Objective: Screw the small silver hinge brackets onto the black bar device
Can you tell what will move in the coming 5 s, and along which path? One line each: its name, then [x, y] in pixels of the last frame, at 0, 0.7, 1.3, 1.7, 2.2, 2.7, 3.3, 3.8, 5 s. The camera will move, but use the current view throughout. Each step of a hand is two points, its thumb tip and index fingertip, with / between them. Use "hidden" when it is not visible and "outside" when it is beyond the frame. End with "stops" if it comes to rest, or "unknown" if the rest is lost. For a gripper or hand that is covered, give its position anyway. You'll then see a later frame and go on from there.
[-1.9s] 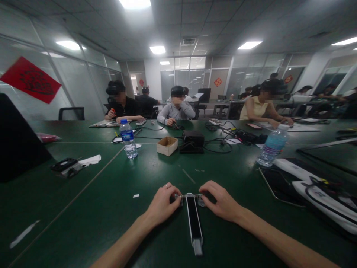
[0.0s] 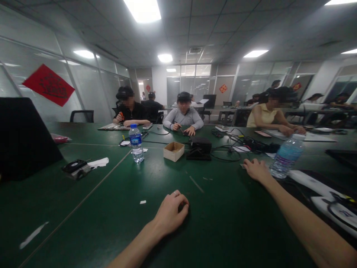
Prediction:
right hand: [245, 164]/[245, 163] [247, 163]/[247, 164] [245, 163]/[248, 164] [243, 163]/[248, 164] [243, 164]/[248, 163] [243, 164]/[248, 164] [244, 164]/[248, 163] [244, 166]/[247, 163] [249, 166]/[258, 164]

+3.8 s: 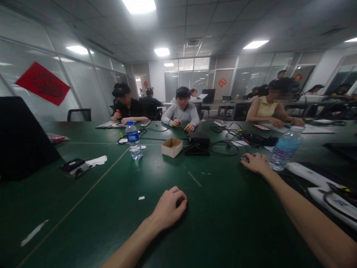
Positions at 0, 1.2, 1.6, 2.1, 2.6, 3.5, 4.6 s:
black bar device with silver edges: hidden [258, 170] [257, 170] [252, 168] [252, 168] stops
right hand: [241, 160]/[245, 157] [246, 160]/[256, 158] [245, 158]/[249, 160] [242, 158]/[249, 159] [243, 157]/[254, 157] [243, 157]/[250, 163] [249, 166]/[254, 165]

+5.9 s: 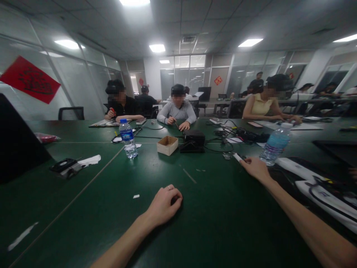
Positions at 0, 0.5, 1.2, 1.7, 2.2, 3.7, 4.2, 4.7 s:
black bar device with silver edges: [241, 161] [247, 160] [245, 157] [243, 157] [235, 157] [190, 216] stops
left hand: [180, 198]/[182, 201] [181, 199]/[182, 201] [180, 199]/[182, 201] [180, 199]/[182, 202] [180, 199]/[183, 195] [181, 196]/[191, 194] stops
right hand: [241, 159]/[243, 161] [249, 156]/[248, 163] [246, 156]/[248, 157] [244, 160]/[243, 153] [234, 160]/[233, 157] unknown

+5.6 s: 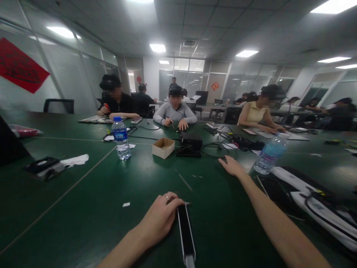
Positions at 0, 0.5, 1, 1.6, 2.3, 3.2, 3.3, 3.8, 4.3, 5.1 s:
black bar device with silver edges: [186, 232] [186, 233] [186, 234] [186, 234] [186, 232] [185, 221] [185, 220] [187, 224] [188, 230] [187, 240]
small silver hinge bracket: [223, 163] [221, 163] [217, 168] [201, 194] [199, 204] stops
left hand: [175, 208]/[186, 205] [174, 209]/[186, 205] [174, 211]/[187, 205] [172, 207]/[183, 204] [173, 208]/[181, 204] [169, 212]/[181, 200] [169, 212]/[181, 199] [174, 209]/[180, 198] [173, 213]/[181, 201] [175, 212]/[180, 214]

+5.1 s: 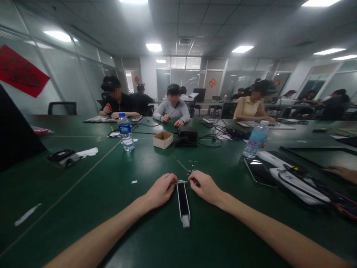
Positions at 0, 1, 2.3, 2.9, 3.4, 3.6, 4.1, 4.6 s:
right hand: [191, 182]/[188, 183] [193, 186]/[190, 185] [188, 187]/[183, 185] [203, 170]/[197, 166] [200, 173]/[196, 168] [203, 171]/[199, 169] [204, 171]/[202, 171] [202, 175]/[203, 176]

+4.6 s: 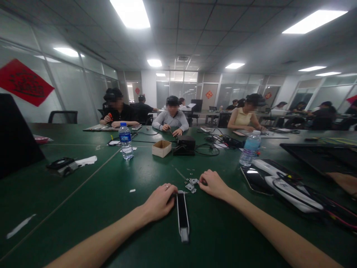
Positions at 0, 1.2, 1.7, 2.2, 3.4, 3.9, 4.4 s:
right hand: [200, 183]/[201, 185] [191, 191]/[189, 193] [191, 192]/[189, 193] [191, 195]/[189, 195] [189, 194]/[188, 191] [189, 195]/[187, 193] [188, 195]/[185, 192]

